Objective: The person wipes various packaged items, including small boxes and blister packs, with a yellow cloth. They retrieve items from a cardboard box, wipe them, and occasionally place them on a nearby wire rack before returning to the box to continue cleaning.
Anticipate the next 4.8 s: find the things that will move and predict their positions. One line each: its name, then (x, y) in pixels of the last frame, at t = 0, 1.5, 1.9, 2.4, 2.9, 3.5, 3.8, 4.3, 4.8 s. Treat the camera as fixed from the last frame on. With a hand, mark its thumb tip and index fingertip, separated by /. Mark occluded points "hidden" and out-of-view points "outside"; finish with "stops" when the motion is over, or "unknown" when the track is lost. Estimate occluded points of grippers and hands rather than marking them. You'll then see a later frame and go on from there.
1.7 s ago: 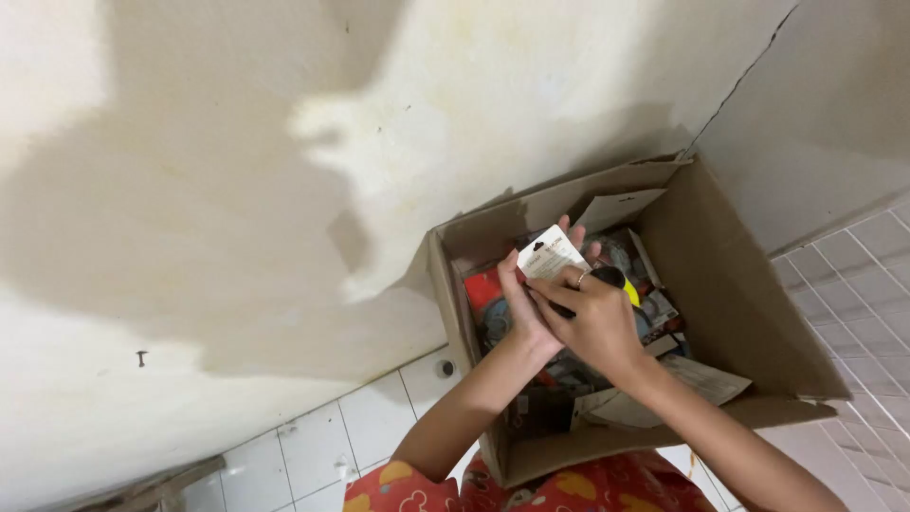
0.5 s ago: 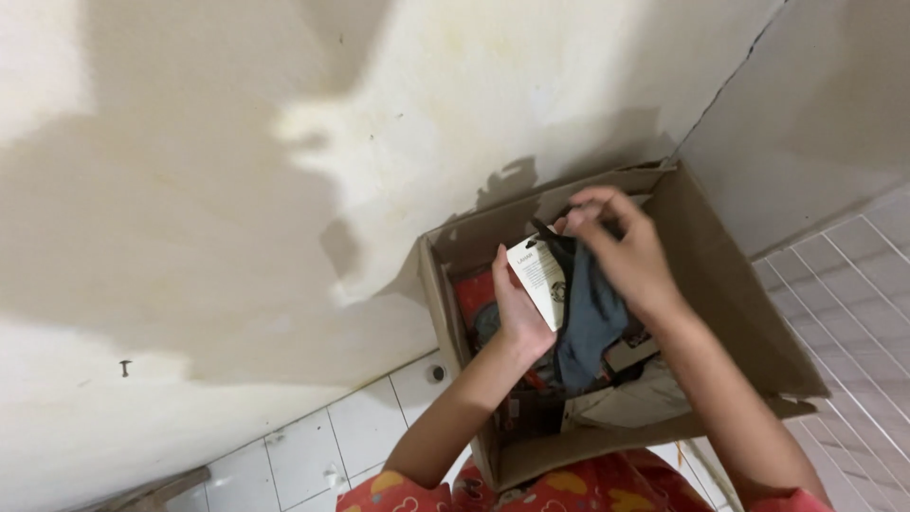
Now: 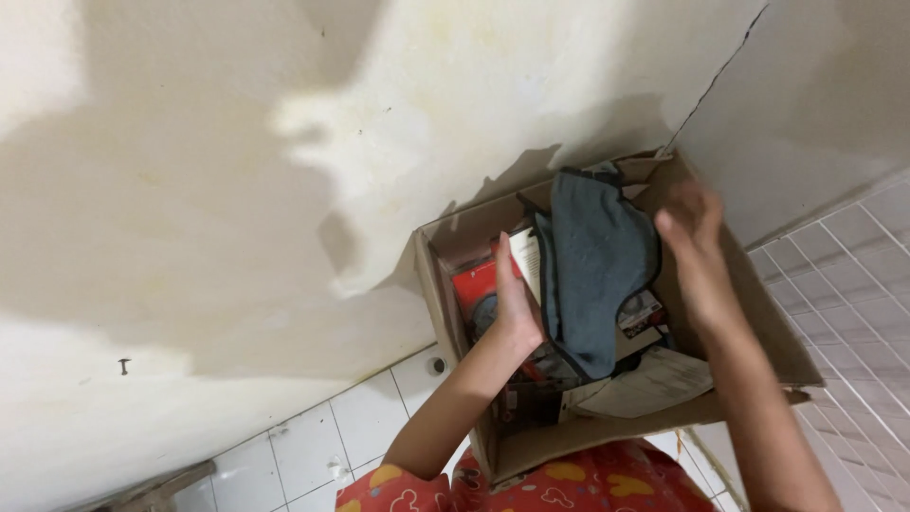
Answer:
yellow and grey cloth: (597, 267) (658, 308) (699, 324) (722, 268) (661, 294) (746, 323) (773, 336) (777, 322) (757, 319)
white bearing blister pack: (528, 265) (547, 262) (580, 258) (578, 307) (540, 276) (573, 286) (594, 306) (605, 314) (592, 300)
left hand: (502, 232)/(556, 234) (568, 257)/(562, 215) (591, 255)/(611, 237) (617, 323)/(630, 302) (553, 255)/(579, 251) (589, 292)/(585, 271) (605, 320)/(618, 307) (612, 327)/(636, 316) (614, 315)/(637, 277)
right hand: (656, 203)/(689, 186) (724, 282)/(712, 279) (729, 289)/(726, 248) (866, 194)/(852, 177) (773, 306)/(748, 286) (839, 364)/(830, 290) (857, 362)/(823, 310) (891, 325)/(828, 272) (832, 307)/(836, 275)

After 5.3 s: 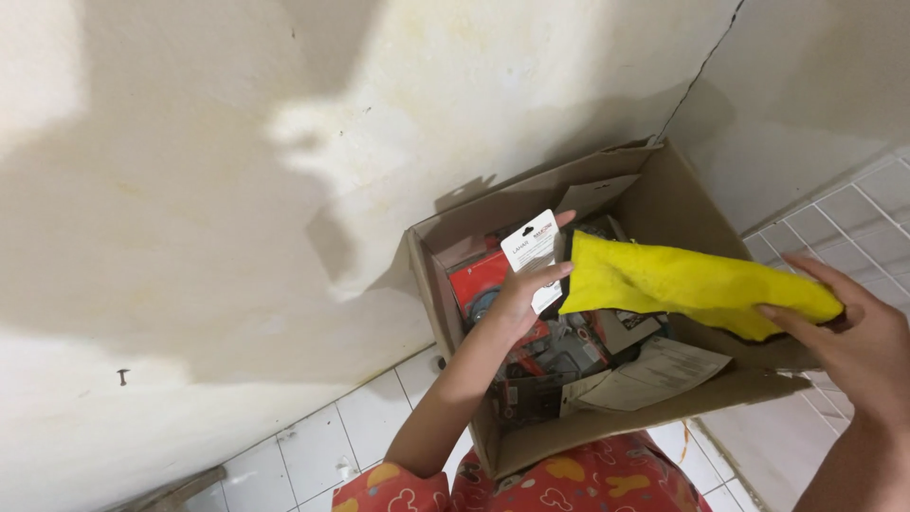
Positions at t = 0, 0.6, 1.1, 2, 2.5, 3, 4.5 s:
yellow and grey cloth: (690, 287) (722, 316) (701, 357) (623, 327) (657, 331) (569, 248) (563, 268)
white bearing blister pack: (535, 260) (540, 246) (618, 305) (575, 270) (546, 261) hidden (528, 225)
left hand: (573, 278)/(571, 216) (575, 266)/(570, 223) (635, 357)/(650, 287) (593, 300)/(600, 233) (558, 247)/(572, 214) (510, 228)/(558, 219) (509, 217)/(551, 198)
right hand: (769, 318)/(795, 256) (843, 330)/(854, 309) (729, 355)/(709, 324) (648, 344)/(640, 334) (706, 353)/(688, 337) (535, 304)/(521, 252) (529, 277)/(519, 239)

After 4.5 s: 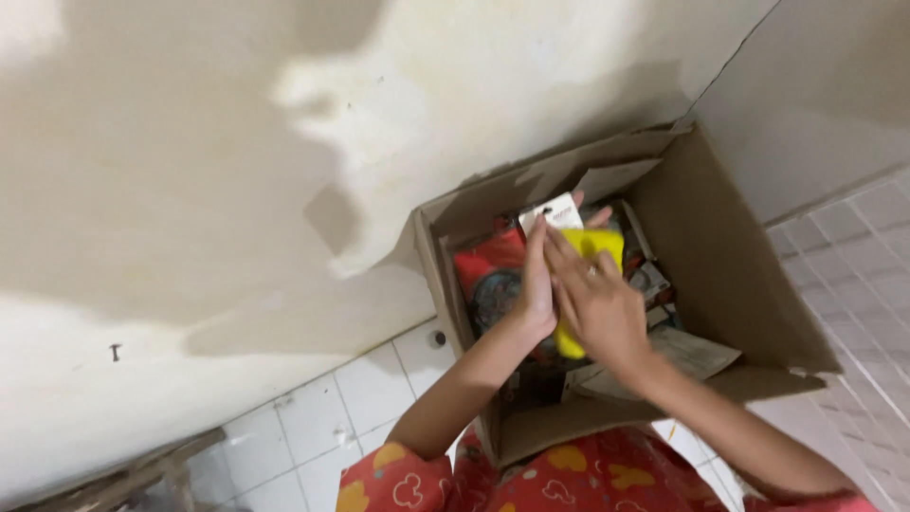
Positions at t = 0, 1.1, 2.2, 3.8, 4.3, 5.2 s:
yellow and grey cloth: (589, 270) (605, 296) (581, 307) (640, 371) (766, 363) (766, 363)
white bearing blister pack: (553, 222) (532, 252) (549, 262) (570, 253) (812, 407) outside
left hand: (534, 214)/(578, 194) (494, 237)/(528, 183) (519, 219)/(572, 192) (525, 211)/(556, 182) unknown
right hand: (552, 278)/(544, 237) (579, 294)/(570, 273) (567, 269)/(566, 248) (613, 308)/(616, 305) unknown

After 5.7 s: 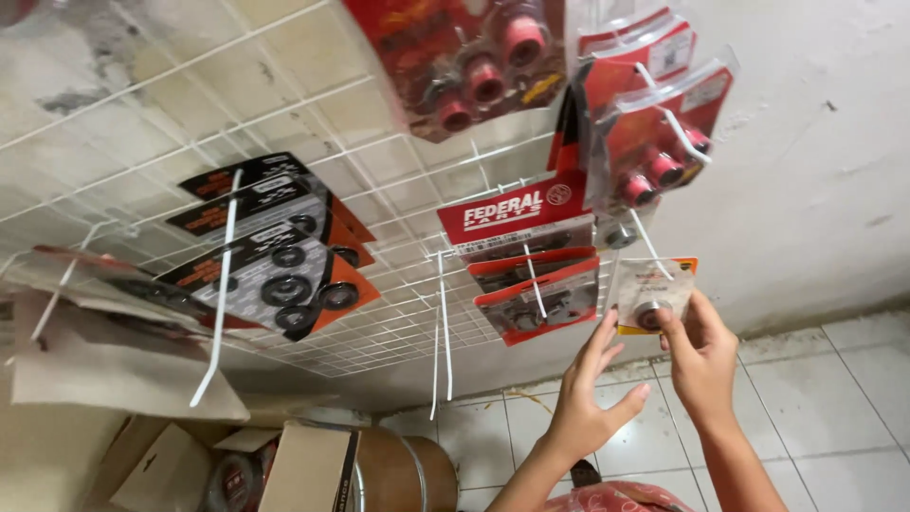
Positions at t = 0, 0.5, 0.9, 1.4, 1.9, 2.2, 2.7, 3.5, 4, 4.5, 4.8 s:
white bearing blister pack: (653, 294) (702, 264) (723, 259) hidden hidden hidden hidden hidden hidden hidden hidden
left hand: (644, 390)/(614, 312) (721, 363)/(676, 293) (596, 432)/(605, 411) outside/(375, 505) outside outside outside outside outside (283, 508)/(216, 479) (332, 486)/(315, 461)
right hand: (663, 314)/(667, 290) (710, 283)/(716, 253) (656, 410)/(668, 412) outside/(426, 505) (313, 487)/(306, 485) (343, 504)/(305, 510) outside/(229, 492) outside outside/(225, 477) (252, 493)/(232, 436) (273, 429)/(261, 390)

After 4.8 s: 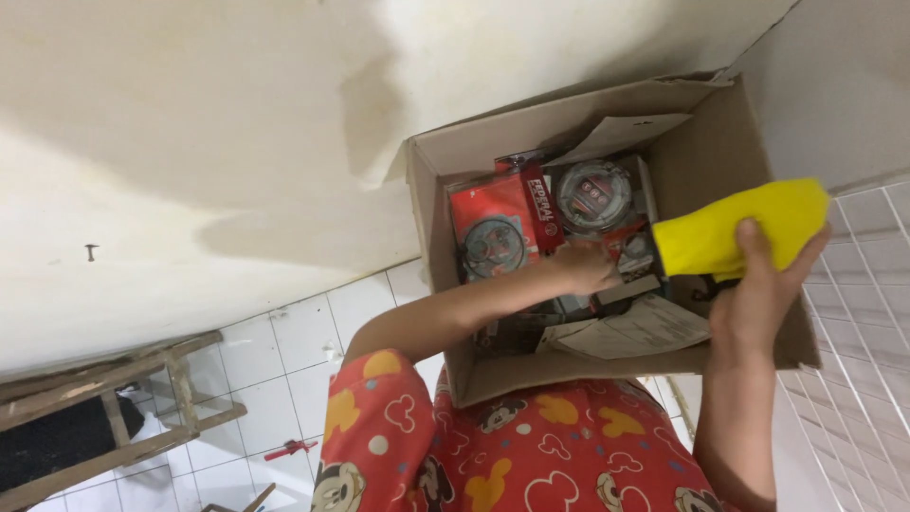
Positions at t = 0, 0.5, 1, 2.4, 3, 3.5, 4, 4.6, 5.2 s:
yellow and grey cloth: (737, 230) (740, 228) (672, 225) (699, 238) (563, 255) (567, 258) (575, 216) (531, 233) (534, 192)
white bearing blister pack: (623, 284) (623, 284) (623, 284) (621, 234) (586, 221) (563, 238) (549, 244) (524, 200) (531, 232)
left hand: (600, 279)/(608, 245) (587, 273)/(579, 263) (565, 277)/(567, 265) (595, 231)/(589, 241) (521, 212)/(570, 214) (531, 213)/(568, 225) (529, 228)/(559, 229) (492, 186)/(520, 163) (504, 202)/(540, 195)
right hand: (740, 234)/(818, 204) (744, 233)/(797, 215) (654, 241)/(696, 207) (681, 240)/(727, 203) (549, 274)/(552, 248) (562, 255)/(565, 239) (573, 257)/(573, 223) (534, 249)/(528, 233) (537, 218)/(529, 202)

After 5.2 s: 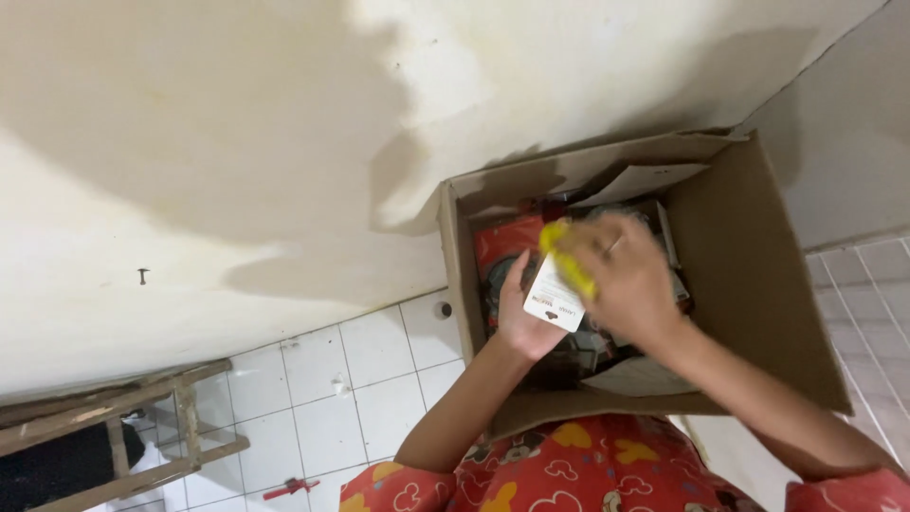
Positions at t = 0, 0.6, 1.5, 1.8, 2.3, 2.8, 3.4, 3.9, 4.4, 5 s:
yellow and grey cloth: (567, 259) (578, 238) (559, 326) (583, 310) (606, 305) (655, 343) (620, 350) (585, 297) (597, 265) (593, 291)
white bearing blister pack: (559, 289) (558, 287) (571, 274) (566, 278) (566, 280) (578, 297) (556, 297) (573, 313) (577, 306) (561, 312)
left hand: (527, 252)/(562, 246) (523, 263)/(552, 248) (522, 259)/(557, 249) (515, 256)/(555, 246) (517, 258)/(558, 254) (529, 255)/(554, 271) (525, 247)/(563, 221) (540, 239)/(596, 236) (549, 244)/(597, 254) (544, 239)/(588, 235)
right hand: (562, 272)/(555, 257) (573, 286)/(560, 288) (566, 313)/(562, 309) (582, 308)/(579, 310) (603, 293)/(593, 287) (628, 305)/(622, 276) (622, 347)/(594, 322) (563, 293)/(553, 274) (584, 274)/(575, 256) (556, 304)/(551, 286)

